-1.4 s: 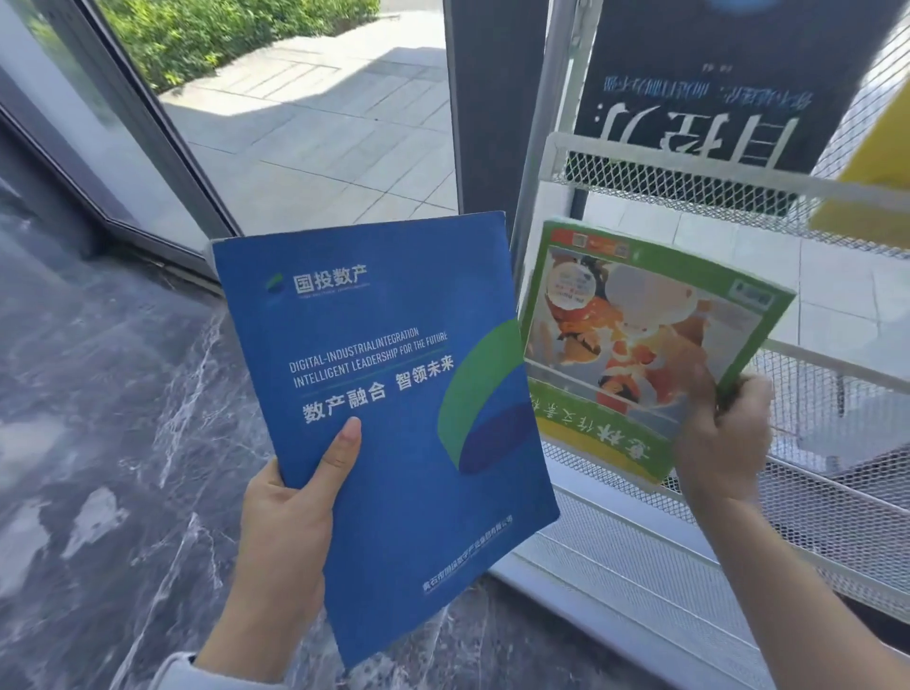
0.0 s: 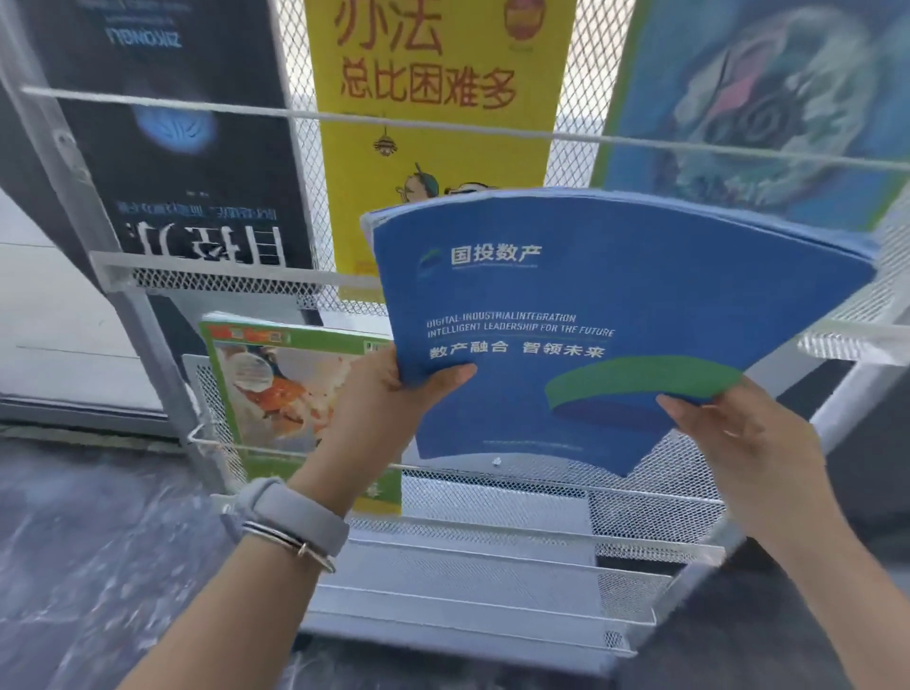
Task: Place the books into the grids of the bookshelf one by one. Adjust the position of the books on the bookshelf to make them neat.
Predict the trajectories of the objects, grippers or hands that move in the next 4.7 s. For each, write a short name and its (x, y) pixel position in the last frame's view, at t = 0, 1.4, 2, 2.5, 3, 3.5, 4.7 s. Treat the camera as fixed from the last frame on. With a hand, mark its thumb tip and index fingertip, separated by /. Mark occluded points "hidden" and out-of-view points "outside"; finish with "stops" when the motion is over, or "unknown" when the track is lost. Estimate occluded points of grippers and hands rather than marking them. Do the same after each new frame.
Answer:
blue brochure: (576, 330) (533, 424) (515, 413) stops
black book with white title: (178, 128) (178, 128) (178, 128) (178, 128) (176, 122) outside hidden
left hand: (468, 367)/(466, 358) (431, 403)/(426, 375) (467, 413)/(497, 387) outside (88, 56)/outside outside unknown
right hand: (660, 401)/(658, 389) (613, 454)/(621, 458) (765, 518)/(738, 509) outside (201, 129)/(201, 14) outside outside

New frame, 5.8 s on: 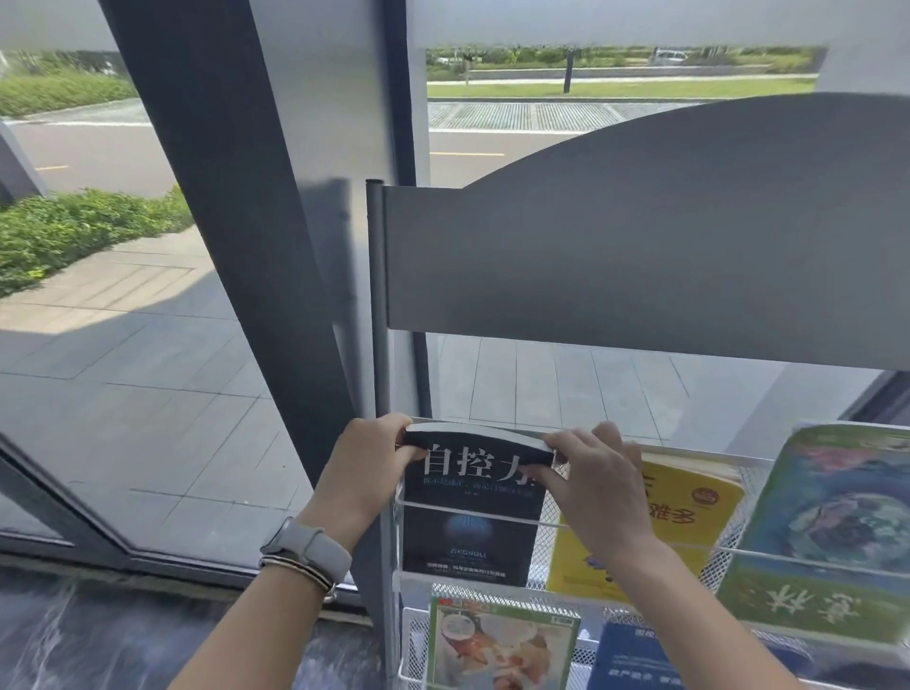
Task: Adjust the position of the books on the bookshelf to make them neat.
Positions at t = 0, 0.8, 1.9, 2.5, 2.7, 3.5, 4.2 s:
green magazine with blue illustration: (839, 538) (813, 530) (863, 353) (857, 385) (794, 442) (747, 540) (747, 540)
left hand: (424, 437)/(425, 418) (809, 449)/(789, 398) outside outside (905, 385)/(908, 363) (753, 487)/(726, 457) (437, 637)/(426, 583)
right hand: (523, 484)/(543, 462) (875, 439)/(874, 390) outside outside outside outside outside/(529, 633)

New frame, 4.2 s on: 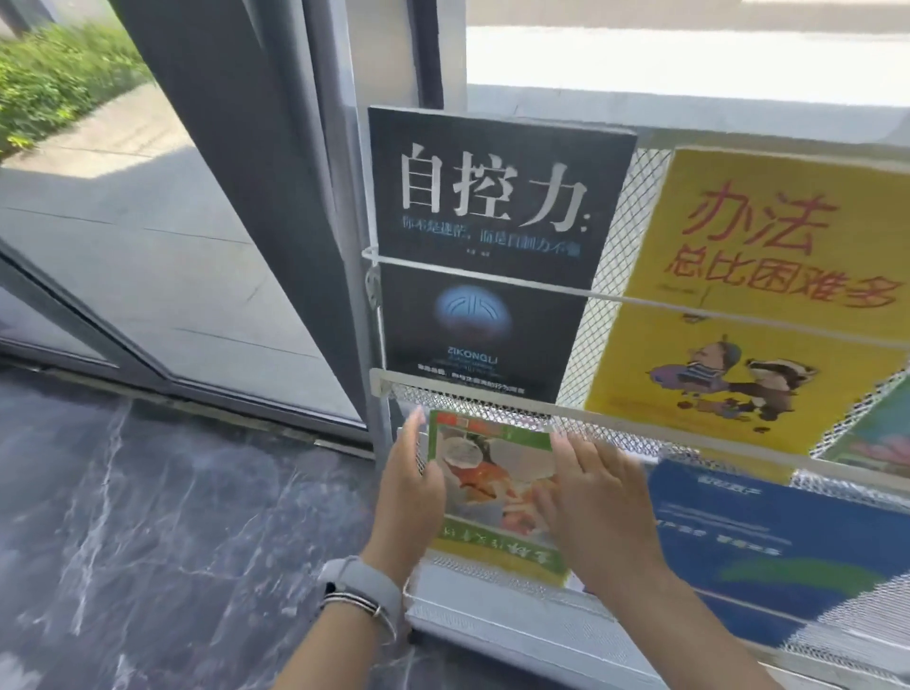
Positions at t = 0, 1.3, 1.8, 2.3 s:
green magazine with orange illustration: (498, 495) hidden (544, 452) (492, 493)
left hand: (433, 459)/(426, 402) (431, 377)/(449, 330) (454, 412)/(471, 395) (441, 468)/(441, 459)
right hand: (539, 541)/(553, 471) (852, 530)/(895, 512) (648, 475)/(644, 466) (573, 514)/(581, 527)

